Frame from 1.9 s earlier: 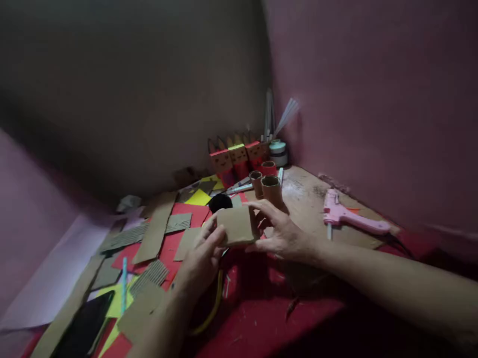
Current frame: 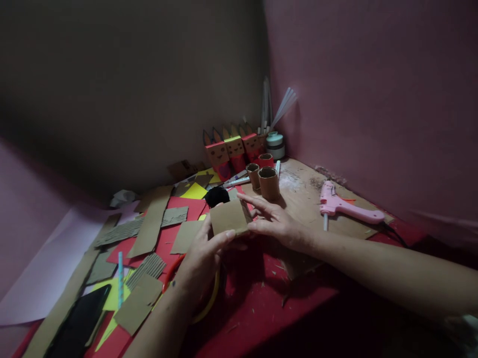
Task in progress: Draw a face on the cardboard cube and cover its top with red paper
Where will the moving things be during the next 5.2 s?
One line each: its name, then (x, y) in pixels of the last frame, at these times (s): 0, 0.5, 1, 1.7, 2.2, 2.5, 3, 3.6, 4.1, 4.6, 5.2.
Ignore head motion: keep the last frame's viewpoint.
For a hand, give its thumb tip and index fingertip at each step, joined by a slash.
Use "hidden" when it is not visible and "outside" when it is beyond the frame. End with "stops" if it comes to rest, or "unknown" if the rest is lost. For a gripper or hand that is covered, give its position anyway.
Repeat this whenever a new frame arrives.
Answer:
small cardboard cube: (229, 220) (234, 217) (239, 214) (237, 225) (238, 225) (241, 226) stops
left hand: (238, 230)/(229, 204) (240, 239)/(218, 197) (241, 244)/(217, 192) (243, 246)/(229, 208) (245, 247)/(229, 209) (247, 247)/(230, 210) (249, 247)/(229, 208) (250, 248)/(228, 210) (249, 247)/(229, 210) (244, 247)/(223, 209) (235, 239)/(225, 211)
right hand: (245, 229)/(233, 195) (247, 239)/(236, 189) (250, 215)/(238, 202) (246, 205)/(235, 230) (247, 213)/(240, 211) (247, 214)/(242, 210) (246, 213)/(239, 207) (247, 210)/(241, 209) (250, 200)/(247, 205) (250, 227)/(238, 198) (245, 229)/(237, 202)

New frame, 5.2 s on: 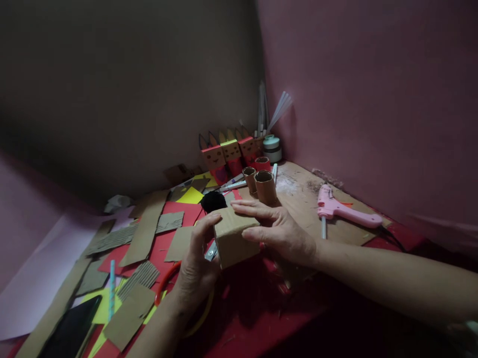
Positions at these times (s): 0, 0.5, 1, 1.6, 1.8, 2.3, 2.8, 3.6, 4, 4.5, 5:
small cardboard cube: (238, 237) (239, 233) (237, 235) (231, 244) (230, 247) (237, 234) (236, 232) (232, 234) (232, 234) (234, 223) (233, 223)
left hand: (231, 246)/(219, 218) (226, 250)/(220, 210) (236, 240)/(232, 228) (224, 231)/(225, 227) (226, 232)/(226, 230) (202, 217)/(209, 205) (243, 255)/(227, 206) (237, 240)/(236, 229) (233, 232)/(234, 239) (236, 246)/(237, 228) (246, 253)/(222, 206)
right hand: (239, 236)/(232, 208) (240, 228)/(235, 216) (234, 240)/(231, 230) (235, 245)/(223, 220) (234, 242)/(223, 222) (241, 212)/(239, 218) (243, 215)/(229, 221) (243, 229)/(225, 237) (244, 232)/(227, 249) (247, 210)/(227, 223) (237, 220)/(240, 217)

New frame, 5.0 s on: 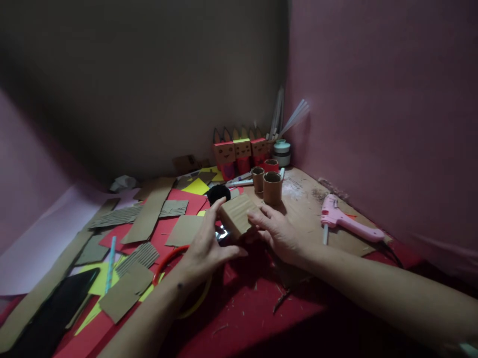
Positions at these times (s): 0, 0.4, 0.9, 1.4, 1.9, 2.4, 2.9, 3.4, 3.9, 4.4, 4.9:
small cardboard cube: (239, 216) (225, 216) (228, 225) (239, 217) (240, 230) (242, 228) (242, 228) (242, 229) (239, 219) (238, 225) (237, 233)
left hand: (248, 246)/(229, 200) (228, 244)/(233, 210) (225, 252)/(232, 232) (224, 224)/(218, 192) (232, 226)/(239, 211) (230, 223)/(227, 222) (232, 224)/(228, 221) (232, 227)/(227, 228) (237, 235)/(227, 197) (232, 224)/(224, 197) (230, 221)/(230, 213)
right hand: (245, 213)/(246, 212) (256, 204)/(246, 204) (246, 237)/(233, 216) (244, 235)/(240, 209) (243, 231)/(242, 194) (245, 224)/(248, 217) (244, 223)/(247, 217) (245, 226)/(248, 223) (246, 236)/(254, 198) (247, 224)/(250, 195) (242, 217)/(244, 217)

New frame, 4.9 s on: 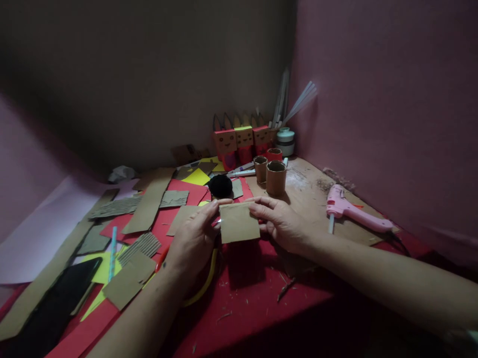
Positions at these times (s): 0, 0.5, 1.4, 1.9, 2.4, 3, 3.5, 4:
small cardboard cube: (240, 223) (242, 223) (249, 222) stops
scissors with red and yellow handles: (208, 248) (208, 248) (208, 248) (208, 248) (208, 248) (204, 247) (186, 245) (168, 242)
left hand: (232, 211)/(232, 203) (236, 209)/(235, 201) (250, 240)/(244, 201) (239, 217)/(228, 183) (286, 309)/(278, 265) (206, 249)/(202, 235) unknown
right hand: (245, 207)/(247, 207) (245, 213)/(244, 200) (273, 191)/(267, 183) (308, 205)/(299, 226) (355, 282)/(262, 292) (345, 225)/(341, 244) (265, 196)/(258, 194) (276, 191)/(267, 191)

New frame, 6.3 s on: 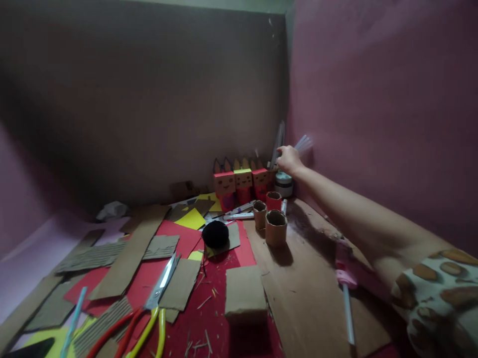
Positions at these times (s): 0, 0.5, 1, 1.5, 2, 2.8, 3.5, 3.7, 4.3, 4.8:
white marker with pink band: hidden (278, 158) (233, 210) (270, 317) outside (230, 309) (232, 317) outside outside outside
small white marker cap: hidden hidden hidden hidden hidden hidden hidden hidden (275, 351) outside
right hand: (269, 151)/(272, 147) (271, 147)/(276, 145) (261, 176)/(263, 186) (295, 297)/(300, 302) (309, 346)/(313, 346) (269, 271)/(257, 292) (277, 275)/(279, 292) (298, 277)/(293, 282) outside/(276, 335) outside

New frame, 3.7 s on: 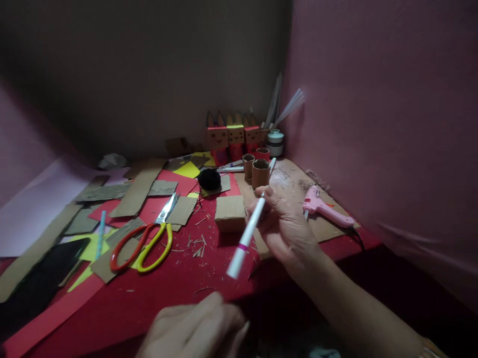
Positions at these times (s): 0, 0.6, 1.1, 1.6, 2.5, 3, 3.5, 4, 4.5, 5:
small cardboard cube: (230, 214) (230, 214) (230, 214) (230, 214) (222, 198) (225, 200) (224, 208) (228, 208) (221, 207) (221, 209)
white marker with pink band: (249, 233) (284, 227) (279, 252) (330, 205) (244, 181) (245, 186) (243, 193) (247, 188) (274, 198) (250, 223)
small white marker cap: hidden (241, 224) (236, 266) (175, 258) (186, 228) (190, 215) hidden hidden hidden hidden
right hand: (262, 184)/(260, 193) (258, 232)/(244, 220) (245, 253)/(234, 276) (283, 196)/(279, 208) (221, 195)/(227, 174) (221, 196)/(231, 179) (220, 205)/(230, 185) (223, 200)/(230, 184) (247, 180)/(233, 187) (222, 218)/(221, 217)

